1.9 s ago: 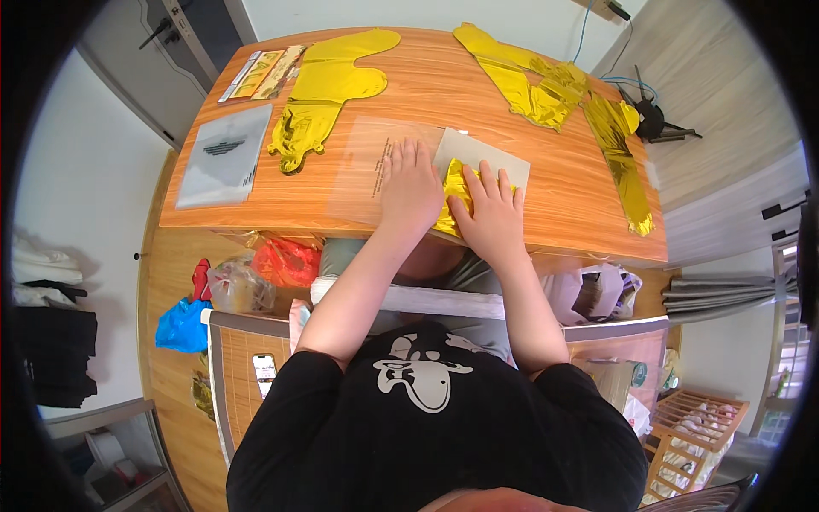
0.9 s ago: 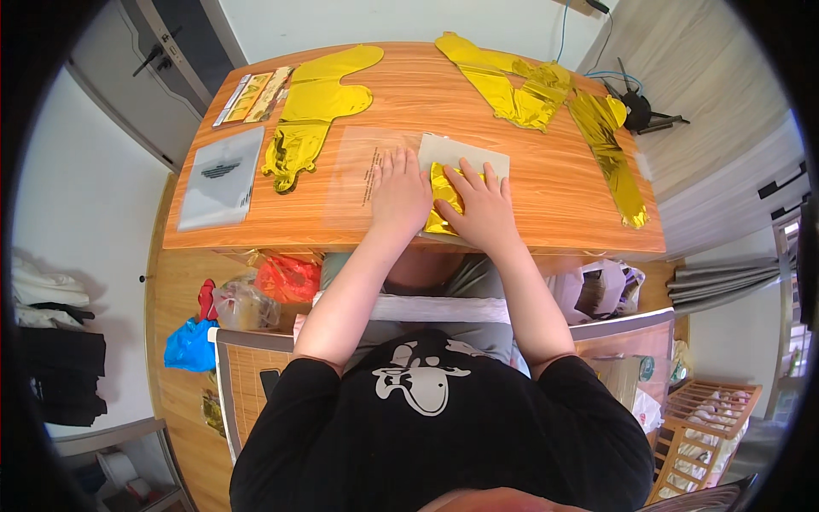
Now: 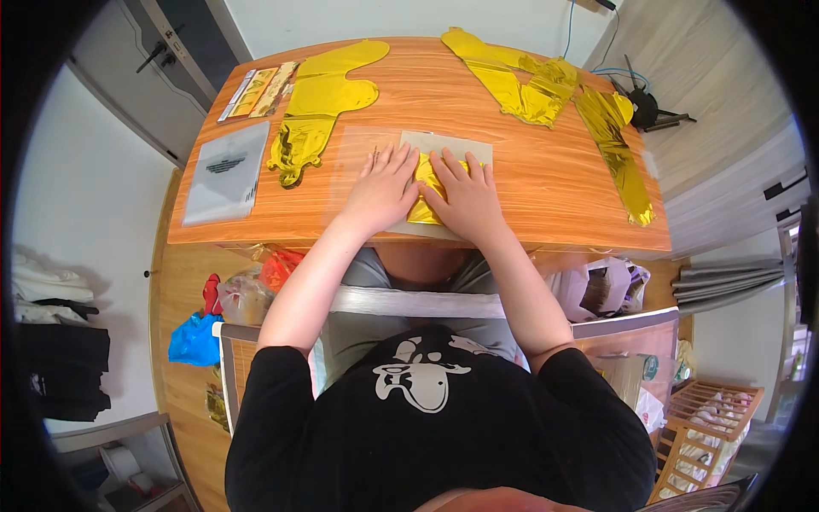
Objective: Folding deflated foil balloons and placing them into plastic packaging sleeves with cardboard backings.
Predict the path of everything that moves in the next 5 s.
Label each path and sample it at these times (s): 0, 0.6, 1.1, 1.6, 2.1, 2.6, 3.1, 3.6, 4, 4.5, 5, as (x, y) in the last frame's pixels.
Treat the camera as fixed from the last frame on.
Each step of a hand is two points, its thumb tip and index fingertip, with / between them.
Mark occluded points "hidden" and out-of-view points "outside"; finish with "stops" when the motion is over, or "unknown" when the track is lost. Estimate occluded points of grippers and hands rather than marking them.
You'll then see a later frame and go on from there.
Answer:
folded gold foil balloon: (443, 189) (429, 194) (414, 188) (397, 183) (386, 185) (384, 184) (406, 180) (405, 183) (411, 183) (429, 189) (433, 190)
grey cardboard backing: (445, 184) (431, 188) (417, 183) (394, 180) (381, 183) (380, 180) (415, 181) (415, 182) (419, 179) (434, 184) (437, 187)
clear plastic sleeve with warning text: (384, 178) (386, 181) (387, 179) (386, 180) (381, 183) (384, 181) (416, 184) (416, 186) (420, 183) (437, 188) (437, 188)
left hand: (416, 183)/(413, 150) (427, 193)/(420, 156) (421, 188)/(413, 150) (421, 188)/(416, 151) (414, 190)/(414, 156) (423, 193)/(421, 158) (419, 232)/(435, 189) (429, 224)/(427, 177) (430, 216)/(432, 177) (456, 211)/(452, 176) (465, 215)/(456, 177)
right hand: (424, 189)/(437, 152) (442, 196)/(457, 162) (431, 194)/(448, 165) (430, 208)/(435, 182) (430, 208)/(425, 190) (431, 214)/(426, 200) (628, 176)/(632, 175) (643, 167)/(646, 171) (632, 161)/(633, 162) (508, 214)/(513, 209) (479, 225)/(488, 211)

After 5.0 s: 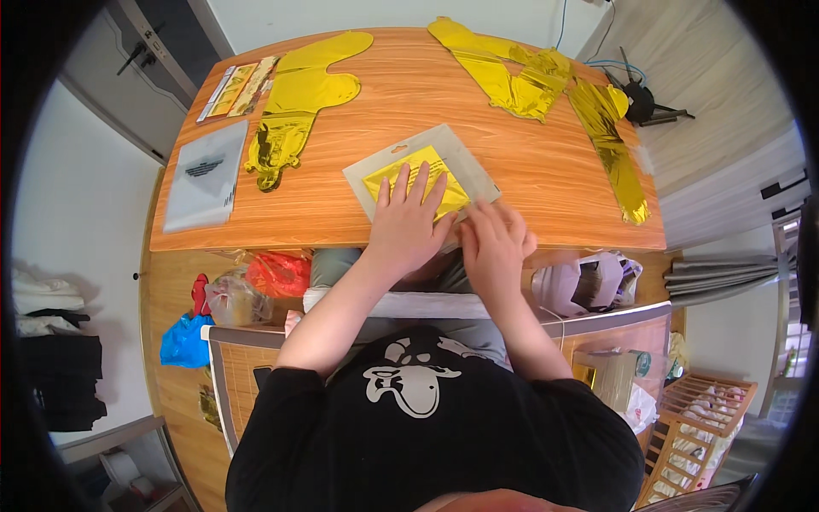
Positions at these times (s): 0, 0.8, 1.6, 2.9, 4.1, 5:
folded gold foil balloon: (417, 189) (423, 188) (423, 186) (412, 198) (407, 217) (406, 222)
grey cardboard backing: (421, 186) (422, 186) (414, 191) (411, 201) (409, 215) (406, 215)
clear plastic sleeve with warning text: (421, 187) (423, 188) (416, 195) (411, 204) (409, 215) (406, 215)
left hand: (451, 215)/(441, 175) (449, 217)/(443, 176) (388, 243)/(404, 280) (358, 251)/(367, 278) (359, 270)/(366, 256) (337, 254)/(337, 230)
right hand: (466, 226)/(475, 211) (441, 247)/(447, 214) (410, 278)/(408, 266) (576, 227)/(566, 220) (471, 255)/(469, 252) (471, 262)/(471, 259)

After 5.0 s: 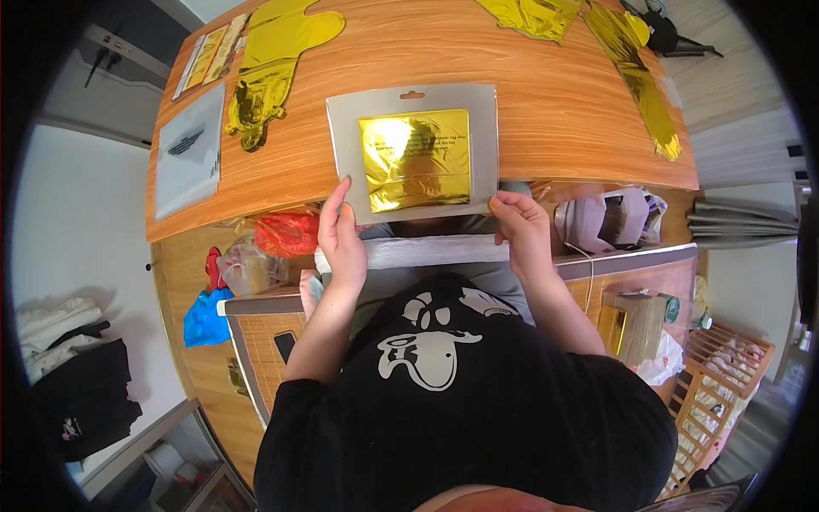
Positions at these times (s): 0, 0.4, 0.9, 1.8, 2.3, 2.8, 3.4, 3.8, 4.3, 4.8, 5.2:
folded gold foil balloon: (416, 160) (410, 174) (410, 211) (670, 348) (654, 327) hidden hidden hidden hidden hidden hidden
grey cardboard backing: (413, 152) (410, 167) (407, 199) (671, 343) (655, 321) (633, 324) (638, 332) stops
clear plastic sleeve with warning text: (413, 152) (410, 167) (407, 199) (671, 343) (655, 321) (633, 324) (638, 332) stops
long bundle of white strips: (403, 252) (403, 252) (403, 252) (442, 248) (386, 244) outside (379, 0) stops
red plastic bag: (287, 233) (287, 233) (287, 233) (287, 233) (287, 233) (287, 233) (287, 233) (287, 233) (273, 244) (281, 245) (285, 242)
left hand: (342, 205)/(339, 179) (338, 228)/(347, 206) (323, 226)/(350, 198) (391, 267)/(389, 246) (280, 234)/(286, 197) outside (479, 283)/(492, 262) (347, 290)/(353, 281) (302, 235)/(300, 238) (317, 252)/(298, 244) (316, 250)/(306, 242)
right hand: (494, 200)/(493, 196) (484, 217)/(481, 217) (472, 264)/(472, 262) (691, 351)/(693, 346) (679, 318)/(678, 313) (643, 332)/(644, 328) (516, 265)/(487, 258) (362, 281)/(349, 274) (310, 227)/(310, 222) (319, 239)/(319, 237) (310, 233)/(305, 220)

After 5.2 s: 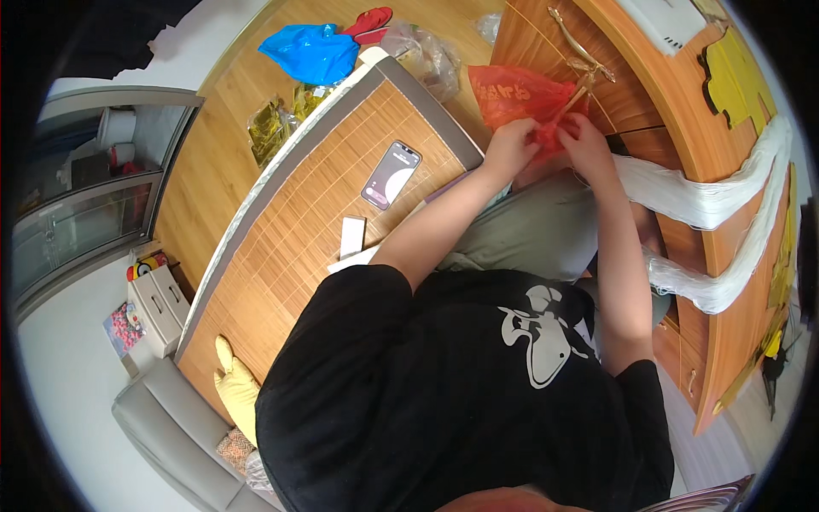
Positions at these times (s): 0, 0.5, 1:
left hand: (539, 146)/(539, 129) (513, 181)/(515, 162) (613, 389)/(600, 367)
right hand: (556, 132)/(558, 118) (634, 252)/(622, 254) (519, 432)/(515, 440)

